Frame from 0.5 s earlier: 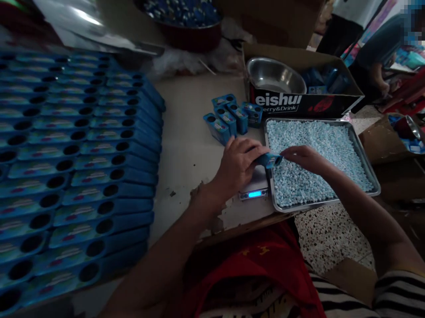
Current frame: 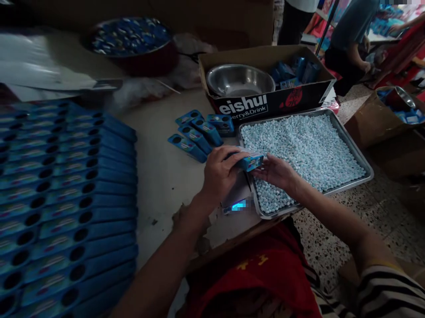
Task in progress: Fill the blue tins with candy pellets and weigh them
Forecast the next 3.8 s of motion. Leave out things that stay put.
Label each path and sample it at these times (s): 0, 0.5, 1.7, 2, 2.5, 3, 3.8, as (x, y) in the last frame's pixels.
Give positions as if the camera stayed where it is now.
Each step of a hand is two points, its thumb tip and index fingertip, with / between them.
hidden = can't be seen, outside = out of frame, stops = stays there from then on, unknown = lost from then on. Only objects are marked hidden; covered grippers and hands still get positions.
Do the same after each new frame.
blue candy tin: (248, 163) (243, 163) (214, 190) (214, 190) (227, 184) (234, 172) (225, 178)
left hand: (239, 160)/(249, 155) (236, 165)/(247, 158) (172, 196)/(160, 189) (189, 191)/(178, 177) (227, 189)/(222, 176) (230, 176)/(235, 167) (234, 184)/(223, 172)
right hand: (266, 155)/(261, 158) (264, 156)/(261, 159) (272, 159)/(272, 157) (264, 166)/(263, 162) (255, 168)/(257, 166) (255, 161)/(250, 164) (247, 172)/(211, 163)

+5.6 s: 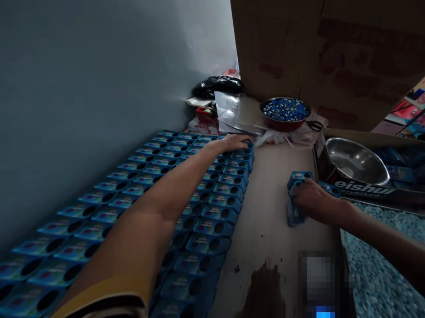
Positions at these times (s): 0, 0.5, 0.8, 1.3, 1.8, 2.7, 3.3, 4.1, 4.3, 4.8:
blue candy tin: (294, 208) (321, 251) (332, 279) (336, 282) stops
handful of candy pellets: hidden hidden hidden hidden outside (399, 289) (364, 276) (384, 276) (407, 280) (400, 301)
right hand: (301, 204)/(301, 209) (328, 261)/(338, 262) (338, 293)/(345, 289) (377, 270)/(373, 256) outside/(417, 270) (387, 294)/(382, 282) (363, 283)/(355, 282) (364, 259)/(371, 263) (395, 260)/(405, 260) (396, 297)/(389, 286)

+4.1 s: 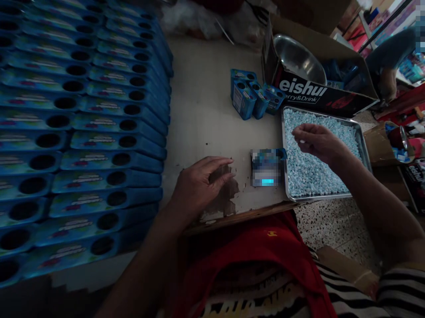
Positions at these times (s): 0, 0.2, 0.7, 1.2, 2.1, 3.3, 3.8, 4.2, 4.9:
handful of candy pellets: (302, 141) (317, 152) (310, 161) (308, 154) (290, 148) (293, 145) hidden hidden hidden
left hand: (230, 173)/(234, 163) (243, 161)/(244, 155) (269, 151)/(273, 152) (259, 153)/(264, 147) (227, 166)/(229, 156) (231, 168)/(234, 158) (232, 170)/(236, 158) (243, 172)/(245, 160) (263, 164)/(259, 148)
right hand: (291, 134)/(296, 136) (314, 143)/(319, 141) (308, 158)/(306, 157) (302, 155)/(299, 155) (277, 149)/(284, 155) (292, 151)/(285, 139) (285, 150)/(286, 152) (288, 149)/(289, 150) (282, 149)/(278, 148)

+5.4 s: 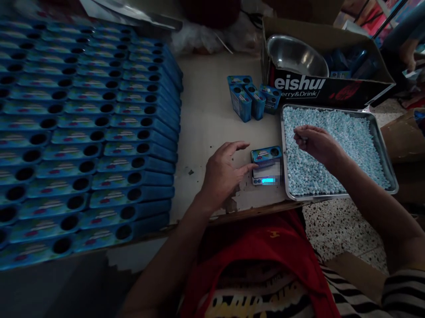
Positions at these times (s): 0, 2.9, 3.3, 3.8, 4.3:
blue candy tin: (241, 103) (261, 151) (267, 157) stops
left hand: (255, 164)/(250, 145) (155, 78)/(157, 67) (195, 181)/(211, 175) (223, 178)/(232, 169) (251, 168)/(247, 140)
right hand: (294, 131)/(296, 133) (272, 154)/(277, 157) (303, 163)/(301, 151) (302, 160)/(302, 158) (320, 155)/(321, 154)

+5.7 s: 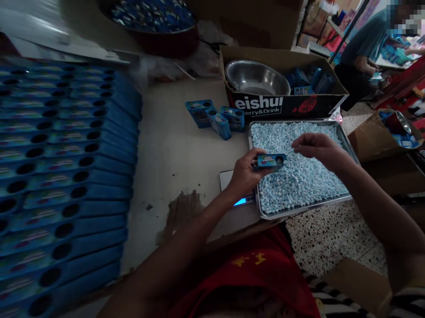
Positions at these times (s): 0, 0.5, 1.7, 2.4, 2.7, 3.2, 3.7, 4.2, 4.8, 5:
blue candy tin: (270, 162) (228, 179) stops
handful of candy pellets: hidden hidden hidden hidden hidden hidden (288, 169) (271, 166) (250, 167) (249, 167)
left hand: (274, 170)/(267, 157) (235, 184)/(225, 174) (191, 198)/(189, 188) (194, 197)/(195, 188) (200, 198)/(198, 188) (197, 192)/(195, 184) (210, 192)/(199, 177) (219, 192)/(209, 177) (205, 192)/(200, 178) (203, 191)/(201, 177)
right hand: (292, 150)/(292, 150) (277, 166)/(272, 168) (247, 175)/(251, 176) (244, 171)/(236, 178) (237, 173)/(229, 176) (287, 174)/(286, 168) (280, 175)/(285, 170) (262, 172)/(268, 167) (246, 175)/(236, 174) (241, 175)/(232, 175)

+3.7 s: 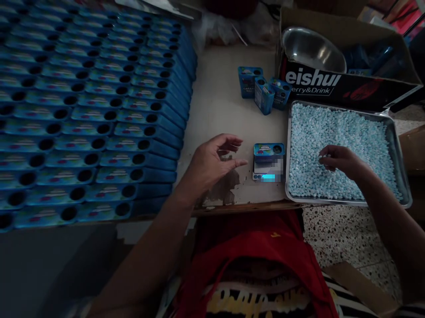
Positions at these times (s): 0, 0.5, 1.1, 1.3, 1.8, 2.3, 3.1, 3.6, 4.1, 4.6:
handful of candy pellets: (325, 158) (311, 149) (292, 145) (292, 144) (290, 139) (287, 138) hidden hidden hidden hidden
left hand: (252, 159)/(242, 143) (258, 161)/(249, 145) (244, 158)/(240, 145) (243, 157)/(241, 144) (238, 158)/(237, 146) (232, 158)/(233, 147) (236, 160)/(236, 149) (238, 160)/(237, 149) (240, 162)/(240, 151) (247, 157)/(244, 143)
right hand: (317, 161)/(321, 158) (302, 153)/(307, 150) (287, 152)/(276, 148) (283, 150)/(273, 148) (278, 147)/(276, 145) (276, 147)/(275, 145) (269, 147)/(271, 145) (280, 130)/(289, 140) (280, 140)/(283, 145) (280, 132)/(280, 132)

